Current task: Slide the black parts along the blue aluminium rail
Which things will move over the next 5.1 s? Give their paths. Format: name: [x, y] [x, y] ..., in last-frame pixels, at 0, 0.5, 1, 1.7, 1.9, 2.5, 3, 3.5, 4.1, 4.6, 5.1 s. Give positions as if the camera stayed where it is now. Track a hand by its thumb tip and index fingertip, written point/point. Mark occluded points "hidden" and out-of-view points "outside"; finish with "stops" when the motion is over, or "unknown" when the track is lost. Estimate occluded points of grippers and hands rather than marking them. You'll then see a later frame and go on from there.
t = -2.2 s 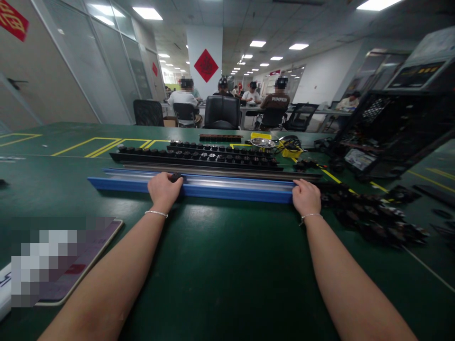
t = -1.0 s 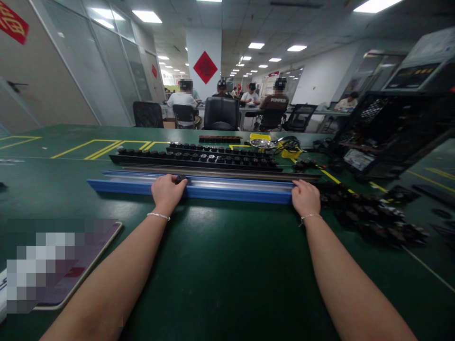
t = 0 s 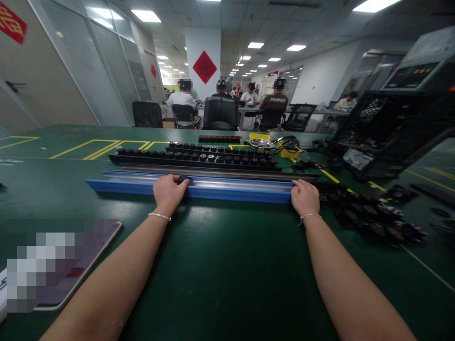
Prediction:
small black slider part: [182, 178] [184, 179] [186, 179] [190, 179] [190, 179] [195, 181] [198, 181] [200, 181] [202, 181] [204, 181] [206, 181]
left hand: [186, 180]/[179, 181] [188, 179]/[180, 181] [190, 180]/[182, 182] [192, 181]/[185, 182] [192, 181]/[185, 182] [194, 182]/[190, 183] [191, 184]/[190, 185] [193, 184]/[193, 185] [195, 185]/[195, 185] [196, 186]/[198, 185] [198, 188]/[201, 185]

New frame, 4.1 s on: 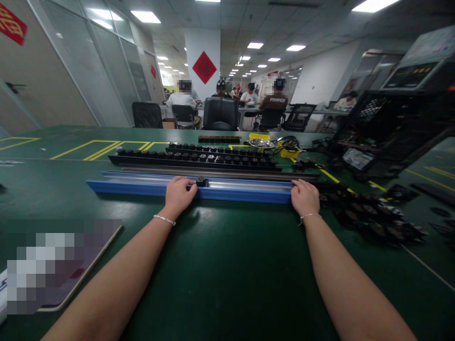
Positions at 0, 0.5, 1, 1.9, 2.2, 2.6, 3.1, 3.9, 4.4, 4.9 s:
small black slider part: [202, 181] [204, 181] [206, 181] [210, 181] [211, 182] [213, 181] [215, 181] [220, 182] stops
left hand: [195, 185]/[195, 185] [196, 187]/[198, 185] [198, 188]/[201, 185] [201, 191]/[204, 186] [203, 194]/[206, 186] [204, 196]/[208, 187] [205, 198]/[210, 186] [210, 202]/[216, 186] stops
right hand: [295, 187]/[290, 182] [295, 187]/[290, 181] [295, 187]/[290, 181] [296, 187]/[291, 182] [296, 187]/[291, 182] [293, 186]/[289, 181] [240, 196]/[235, 186] [232, 199]/[224, 187] stops

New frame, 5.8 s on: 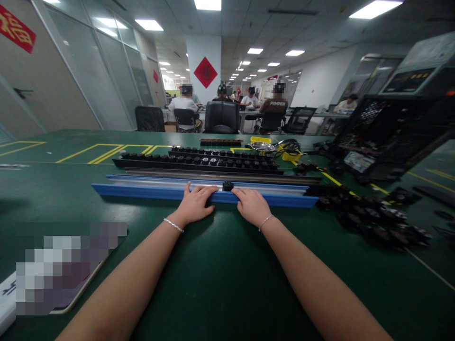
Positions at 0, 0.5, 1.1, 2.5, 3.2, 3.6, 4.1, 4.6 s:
small black slider part: [227, 187] [229, 187] [232, 186] [239, 187] [243, 187] [243, 187] [246, 187] [249, 187]
right hand: [240, 201]/[232, 191] [241, 202]/[233, 191] [244, 201]/[236, 192] [250, 200]/[242, 192] [254, 199]/[247, 193] [254, 199]/[248, 193] [256, 198]/[250, 193] [260, 198]/[253, 193]

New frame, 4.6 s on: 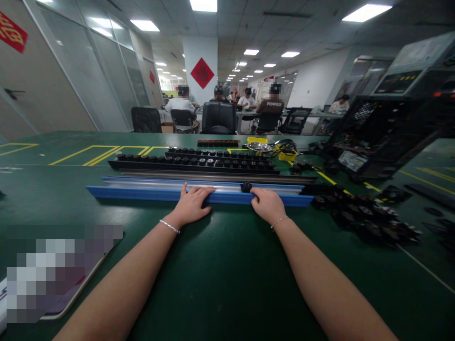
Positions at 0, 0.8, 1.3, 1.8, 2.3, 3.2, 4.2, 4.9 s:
small black slider part: [246, 188] [251, 187] [254, 187] [258, 187] [262, 188] [269, 188] [275, 188] [279, 188]
right hand: [256, 198]/[250, 193] [261, 196]/[255, 194] [263, 195]/[258, 195] [254, 188]/[256, 183] [258, 188]/[259, 184] [266, 188]/[268, 183] [272, 189]/[274, 184] [275, 189]/[278, 184]

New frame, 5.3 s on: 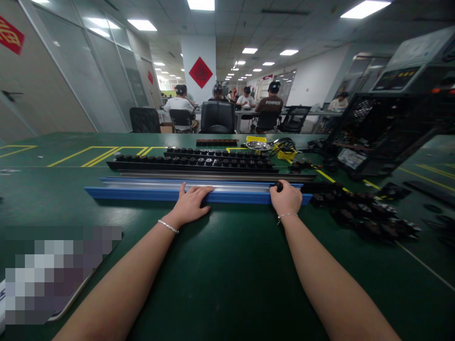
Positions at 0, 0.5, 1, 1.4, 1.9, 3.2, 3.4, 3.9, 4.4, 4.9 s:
small black slider part: [279, 187] [282, 186] [284, 186] [288, 187] [290, 187] [297, 187] [299, 187] [300, 187] [304, 188] [310, 188]
right hand: [276, 187]/[278, 183] [278, 188]/[280, 183] [280, 188]/[283, 183] [284, 188]/[287, 183] [286, 188]/[289, 183] [293, 189]/[296, 182] [294, 189]/[297, 182] [295, 189]/[298, 182] [298, 189]/[303, 182] [304, 189]/[309, 182]

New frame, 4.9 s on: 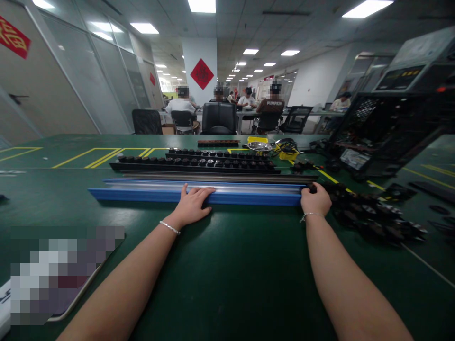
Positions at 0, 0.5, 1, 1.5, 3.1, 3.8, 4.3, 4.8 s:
long black rail loaded with black parts: [200, 169] [200, 169] [200, 169] [200, 169] [205, 166] [205, 166] [198, 185] [194, 211]
left hand: [210, 208]/[216, 191] [210, 208]/[216, 191] [209, 206]/[215, 191] [207, 199]/[213, 192] [203, 187]/[205, 184] [197, 160]/[202, 163] [206, 187]/[203, 187] [206, 214]/[204, 215]
right hand: [307, 190]/[312, 183] [311, 190]/[316, 183] [313, 191]/[318, 185] [315, 191]/[318, 184] [275, 171]/[280, 170] [294, 168]/[295, 169] [320, 196]/[321, 198] [320, 223]/[319, 223]

